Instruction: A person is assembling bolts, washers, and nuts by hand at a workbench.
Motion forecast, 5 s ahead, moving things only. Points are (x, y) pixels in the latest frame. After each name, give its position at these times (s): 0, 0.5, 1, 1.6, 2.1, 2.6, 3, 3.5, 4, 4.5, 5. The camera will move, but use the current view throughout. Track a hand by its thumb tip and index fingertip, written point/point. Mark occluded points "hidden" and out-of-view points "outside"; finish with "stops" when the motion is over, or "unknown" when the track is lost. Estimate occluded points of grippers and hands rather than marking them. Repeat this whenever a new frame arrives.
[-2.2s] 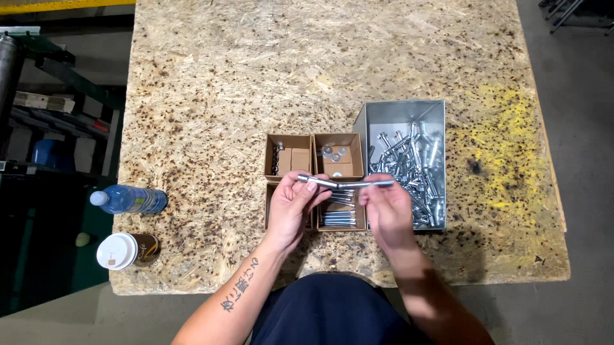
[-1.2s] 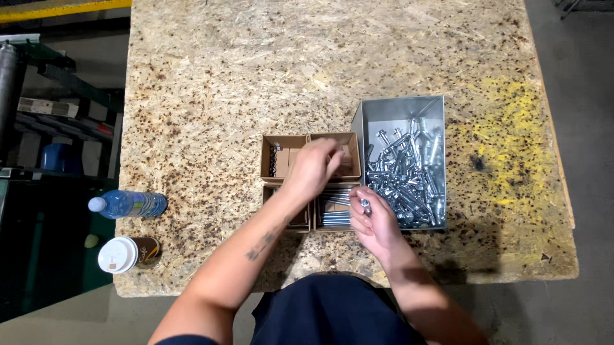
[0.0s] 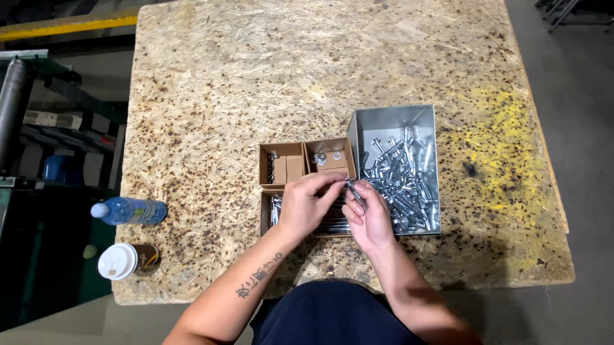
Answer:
steel threaded bolt: (356, 195) (359, 201) (360, 213) (356, 220) (359, 212) (361, 208) (352, 201) (346, 205) (349, 207) (360, 209) (370, 204)
steel sleeve: (357, 196) (360, 203) hidden hidden (360, 212) (363, 211) (353, 203) hidden hidden hidden hidden
flat metal washer: (346, 180) (354, 190) (360, 211) (355, 219) (352, 202) (355, 200) (345, 194) (342, 199) (350, 202) (358, 206) (367, 200)
small hex nut: hidden hidden hidden hidden hidden hidden (339, 188) (339, 200) (346, 202) (358, 206) (367, 199)
left hand: (342, 183)/(347, 179) (349, 203)/(354, 197) (280, 166)/(282, 171) (285, 163)/(283, 168) (283, 163)/(283, 168) (284, 164)/(283, 168) (338, 192)/(340, 185) (340, 198)/(332, 199) (343, 198)/(341, 195) (302, 177)/(299, 150) (310, 194)/(308, 184)
right hand: (356, 187)/(355, 188) (360, 189)/(355, 192) (364, 197)/(358, 210) (359, 197)/(350, 215) (359, 199)/(357, 207) (362, 200)/(359, 205) (352, 193)/(346, 196) (348, 200)/(344, 199) (352, 202)/(349, 196) (365, 206)/(354, 209) (378, 205)/(365, 204)

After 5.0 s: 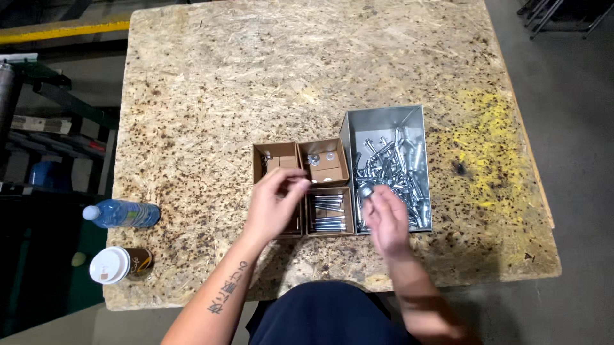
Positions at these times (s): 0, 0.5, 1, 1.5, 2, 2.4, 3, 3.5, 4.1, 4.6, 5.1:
steel threaded bolt: hidden hidden hidden hidden (354, 189) (339, 185) (346, 209) (326, 241) (364, 234) (366, 225) (365, 224)
steel sleeve: hidden hidden hidden hidden (292, 191) (304, 190) (314, 220) (322, 243) hidden hidden hidden
left hand: (310, 187)/(308, 177) (287, 210)/(289, 214) (288, 211)/(288, 217) (290, 213)/(290, 214) (276, 194)/(272, 190) (288, 193)/(285, 190) (268, 167)/(256, 156) (263, 173)/(261, 153) (323, 166)/(333, 161) (324, 165)/(321, 167) (327, 166)/(320, 168)
right hand: (376, 197)/(364, 196) (360, 196)/(355, 193) (331, 211)/(332, 218) (334, 215)/(337, 211) (370, 189)/(366, 185) (356, 183)/(351, 178) (352, 204)/(343, 208) (321, 238)/(317, 241) (369, 230)/(360, 238) (370, 221)/(363, 231) (370, 222)/(362, 225)

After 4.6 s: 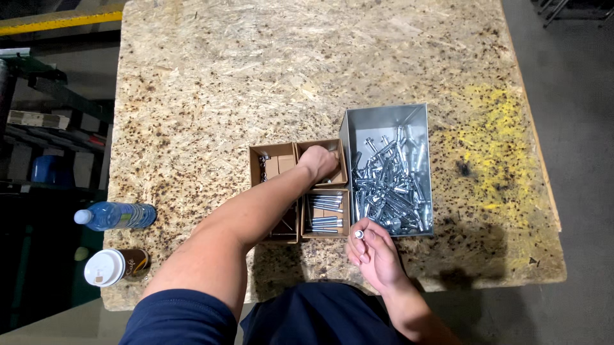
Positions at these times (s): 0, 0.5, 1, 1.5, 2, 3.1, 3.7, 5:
steel threaded bolt: (360, 235) (359, 233) (359, 209) (335, 189) (347, 205) (350, 214) (351, 217) (355, 213)
flat metal washer: hidden hidden (325, 157) (328, 179) (346, 202) (349, 212) (350, 215) (354, 211)
left hand: (320, 167)/(318, 168) (324, 167)/(317, 170) (321, 164)/(317, 162) (322, 187)/(321, 185) (274, 156)/(275, 158) (291, 181)/(292, 182) (268, 170)/(262, 175) (289, 185)/(284, 185)
right hand: (364, 231)/(357, 241) (364, 231)/(357, 233) (367, 209)/(360, 211) (342, 190)/(333, 188) (357, 203)/(347, 203) (358, 214)/(352, 212) (358, 218)/(353, 221) (362, 217)/(361, 215)

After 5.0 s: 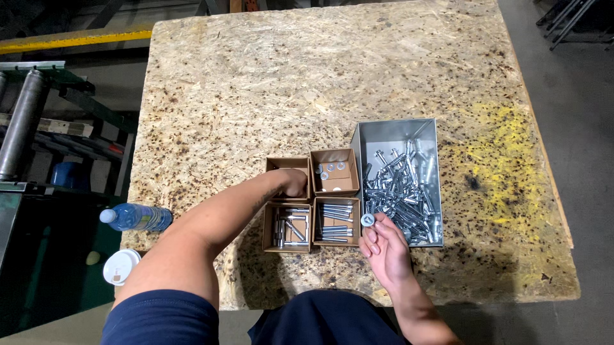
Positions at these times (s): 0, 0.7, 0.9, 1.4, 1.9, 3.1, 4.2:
steel threaded bolt: (368, 221) (368, 221) (368, 220) (355, 212) (353, 214) (393, 207) hidden
steel sleeve: hidden hidden hidden hidden (356, 214) (395, 208) hidden
flat metal washer: (367, 219) (367, 219) (368, 218) (349, 208) (337, 209) (381, 202) hidden
small hex nut: hidden hidden hidden (329, 195) (333, 207) (378, 201) hidden
left hand: (302, 195)/(297, 195) (297, 184)/(301, 184) (297, 181)/(303, 182) (326, 204)/(334, 195) (330, 207)/(324, 214) (281, 189)/(281, 181) (300, 236)/(299, 225)
right hand: (375, 225)/(374, 223) (375, 223)/(373, 224) (375, 223)/(373, 223) (363, 211)/(354, 208) (350, 218)/(351, 208) (388, 209)/(388, 205) (341, 231)/(347, 233)

